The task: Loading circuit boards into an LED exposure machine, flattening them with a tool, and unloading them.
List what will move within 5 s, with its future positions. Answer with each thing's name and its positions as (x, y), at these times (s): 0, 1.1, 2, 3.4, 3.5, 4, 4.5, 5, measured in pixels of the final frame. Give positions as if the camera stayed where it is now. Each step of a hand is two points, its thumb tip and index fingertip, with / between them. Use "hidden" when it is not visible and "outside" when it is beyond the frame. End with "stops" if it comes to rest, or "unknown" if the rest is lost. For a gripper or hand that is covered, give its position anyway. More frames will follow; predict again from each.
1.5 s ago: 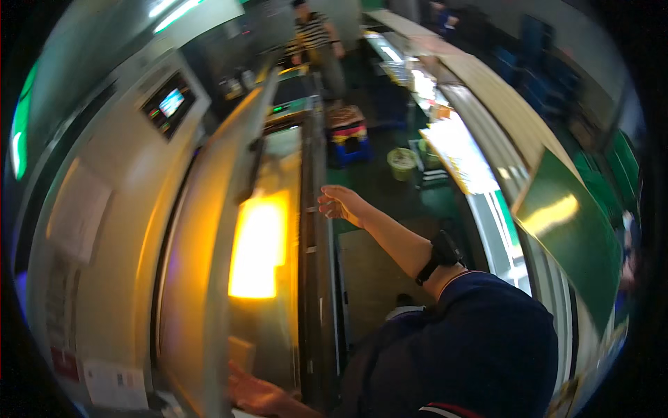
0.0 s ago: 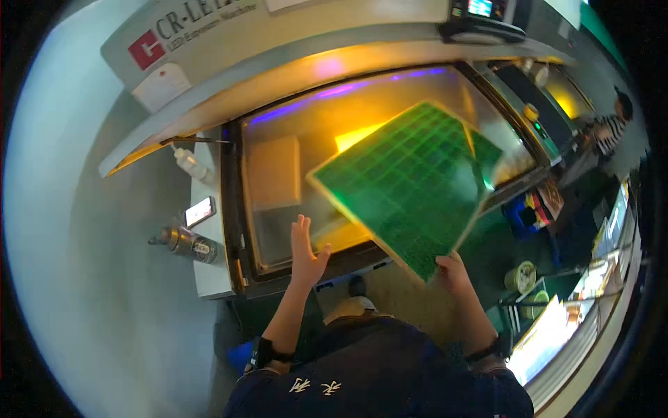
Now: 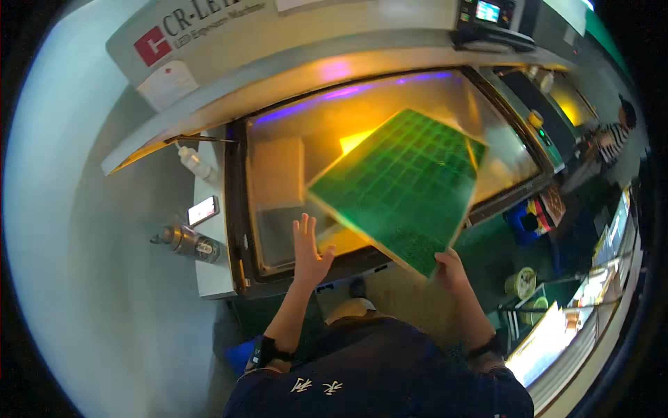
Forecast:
green circuit board: (402, 190) hidden (331, 160) stops
yellow squeegee with a blue edge: hidden hidden hidden (396, 281) (408, 292) (359, 237) (307, 135) (295, 118)
grey-framed clear lid with a black handle: (329, 68) (364, 106) (371, 166) (392, 163) stops
right hand: (439, 255)/(438, 248) (501, 110)/(507, 95) (451, 271)/(461, 261) (448, 268)/(441, 251) (457, 273)/(447, 260) (402, 228)/(393, 217) (350, 128)/(334, 120) (332, 107)/(316, 101)

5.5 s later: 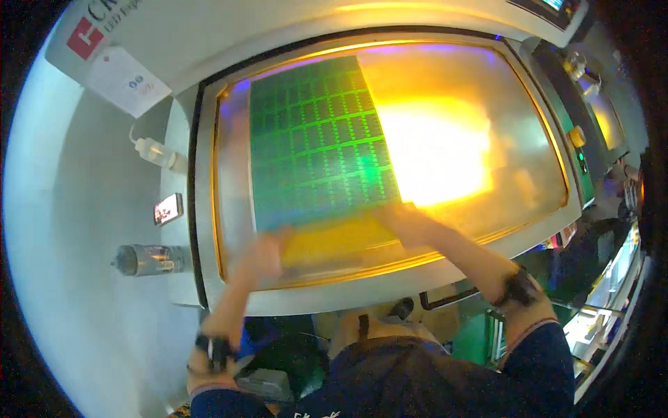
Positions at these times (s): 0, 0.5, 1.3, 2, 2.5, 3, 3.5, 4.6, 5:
yellow squeegee with a blue edge: (334, 236) (374, 255) (333, 68) (396, 265) (443, 238) (404, 258) (286, 140) (325, 219) (383, 234)
left hand: (264, 255)/(278, 229) (317, 277)/(324, 249) (291, 81)/(303, 65) (350, 298)/(362, 263) (405, 284)/(415, 244) (348, 295)/(361, 257) (242, 158)/(247, 136) (275, 243)/(280, 211) (353, 281)/(345, 248)
right hand: (382, 229)/(361, 208) (430, 249)/(415, 230) (382, 60)/(364, 49) (458, 260)/(443, 239) (567, 170)/(576, 160) (506, 172)/(499, 152) (343, 131)/(325, 113) (398, 210)/(373, 190) (447, 210)/(424, 197)

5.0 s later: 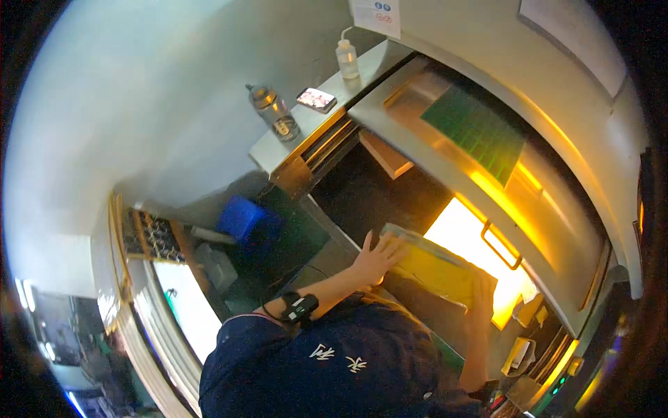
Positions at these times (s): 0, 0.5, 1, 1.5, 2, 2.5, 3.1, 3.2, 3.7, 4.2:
green circuit board: hidden (470, 166) (470, 166) (470, 166) (470, 166) (470, 166) (448, 195) (448, 197) (453, 210) (438, 273)
yellow squeegee with a blue edge: (433, 268) (442, 292) (433, 285) hidden hidden hidden hidden hidden hidden hidden
grey-framed clear lid with a black handle: hidden (504, 186) (503, 201) (481, 215) (501, 167) (532, 121) (530, 147) (528, 146) (505, 141) (493, 155)
left hand: (385, 272)/(408, 248) (298, 323)/(298, 323) (307, 292)/(307, 294) (276, 278)/(277, 280) (341, 219)/(344, 218) (397, 216)/(371, 188) (382, 202)/(361, 181) (382, 204)/(362, 185) (395, 220)/(392, 214) (374, 237)/(386, 234)
right hand: (476, 301)/(477, 276) (465, 322)/(470, 306) (449, 303)/(459, 291) (442, 343)/(454, 343) (549, 339)/(562, 333) (606, 306)/(615, 306) (597, 297)/(611, 286) (596, 297)/(609, 287) (600, 304)/(609, 301) (463, 345)/(464, 334)

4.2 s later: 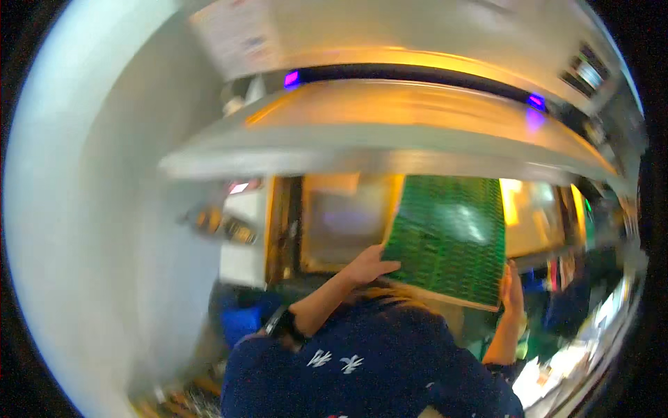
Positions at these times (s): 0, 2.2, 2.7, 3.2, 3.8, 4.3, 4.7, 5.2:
left hand: (399, 264)/(402, 252) (370, 308)/(371, 300) (351, 266)/(354, 260) (369, 280)/(370, 273) (349, 257)/(322, 243) (357, 263)/(323, 245) unknown

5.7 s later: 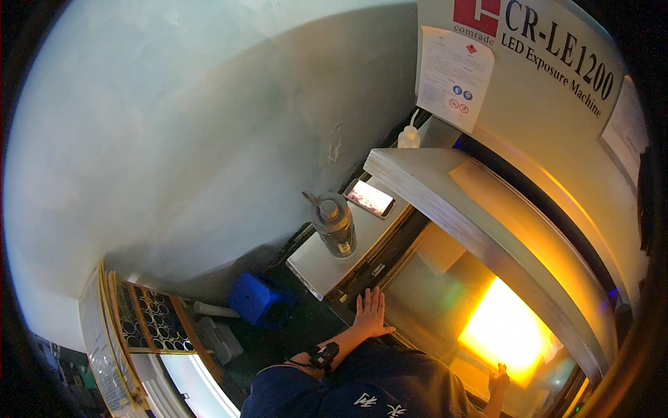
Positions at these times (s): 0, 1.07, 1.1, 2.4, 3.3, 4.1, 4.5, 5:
green circuit board: hidden hidden hidden outside (467, 308) (480, 278) stops
grey-framed clear lid with a black handle: (514, 222) (514, 222) (514, 222) (514, 222) (514, 222) (503, 313) (509, 308) (498, 310)
left hand: (393, 329)/(381, 293) (372, 338)/(389, 314) (372, 336)/(388, 312) outside (430, 321)/(435, 297) (418, 370)/(424, 356) (459, 356)/(470, 339) (455, 343)/(461, 324)
right hand: (488, 375)/(497, 364) outside outside outside (469, 376)/(468, 375) outside (438, 417)/(445, 416) outside

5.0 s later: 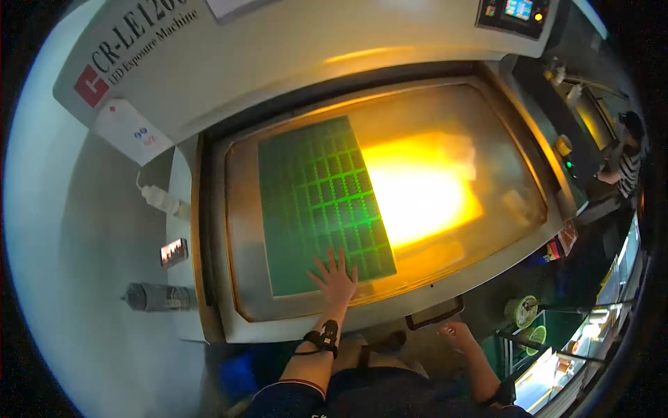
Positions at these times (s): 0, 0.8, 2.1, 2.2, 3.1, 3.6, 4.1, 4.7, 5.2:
yellow squeegee with a blue edge: hidden hidden (338, 292) (334, 283) (289, 169) (344, 307) (357, 226) (325, 126) (393, 290)
left hand: (356, 267)/(341, 249) (349, 268)/(336, 251) (299, 306)/(305, 281) (293, 299)/(300, 274) (254, 189)/(262, 166) (296, 326)/(309, 302) (308, 248)/(317, 223) (290, 139)/(296, 120) (342, 311)/(355, 285)
right hand: (442, 330)/(444, 326) (452, 301)/(453, 293) (388, 290)/(370, 270) (385, 284)/(366, 264) (330, 162)/(310, 149) (387, 308)/(373, 289) (403, 221)/(383, 207) (360, 122)/(344, 113) (434, 285)/(417, 267)

